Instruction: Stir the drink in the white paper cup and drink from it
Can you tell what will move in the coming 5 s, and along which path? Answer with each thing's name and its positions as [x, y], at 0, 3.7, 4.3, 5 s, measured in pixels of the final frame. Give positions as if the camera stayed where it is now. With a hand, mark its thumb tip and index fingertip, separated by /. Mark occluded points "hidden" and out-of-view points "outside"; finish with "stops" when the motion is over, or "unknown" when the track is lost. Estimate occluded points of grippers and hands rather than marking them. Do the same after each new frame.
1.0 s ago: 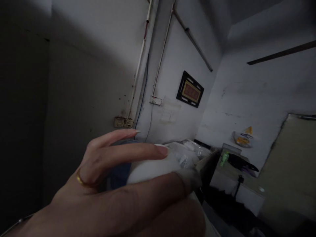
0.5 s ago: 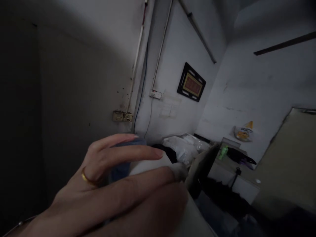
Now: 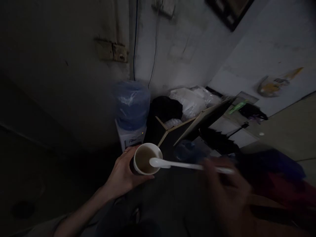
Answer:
white cup with handle and letter P: [148, 160] [147, 158] [150, 183] [136, 184]
white plastic spoon: [187, 166] [151, 159] [161, 179] [150, 178]
left hand: [152, 174]/[146, 148] [138, 170]/[136, 164] [147, 192]/[143, 171] [138, 213]/[135, 180]
right hand: [202, 161]/[198, 167] [149, 161]/[151, 161] [160, 178]/[161, 180] [145, 171]/[149, 178]

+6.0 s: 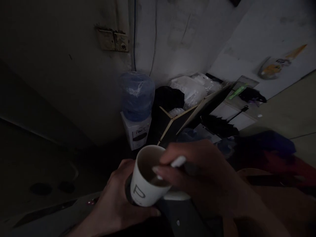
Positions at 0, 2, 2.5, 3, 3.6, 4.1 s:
white cup with handle and letter P: [150, 176] [143, 187] [142, 181] [140, 189] [140, 185] [141, 172]
white plastic spoon: [170, 168] [162, 186] [156, 182] [159, 181] [155, 185] [154, 164]
left hand: [152, 207]/[146, 169] [137, 175]/[138, 153] [135, 174]/[136, 153] [135, 177]/[138, 158] [139, 175]/[139, 157] [146, 191]/[141, 167]
right hand: [159, 167]/[169, 175] [160, 191]/[169, 196] [165, 203]/[158, 199] [173, 204]/[169, 205] [151, 195]/[152, 197] [149, 167]/[151, 171]

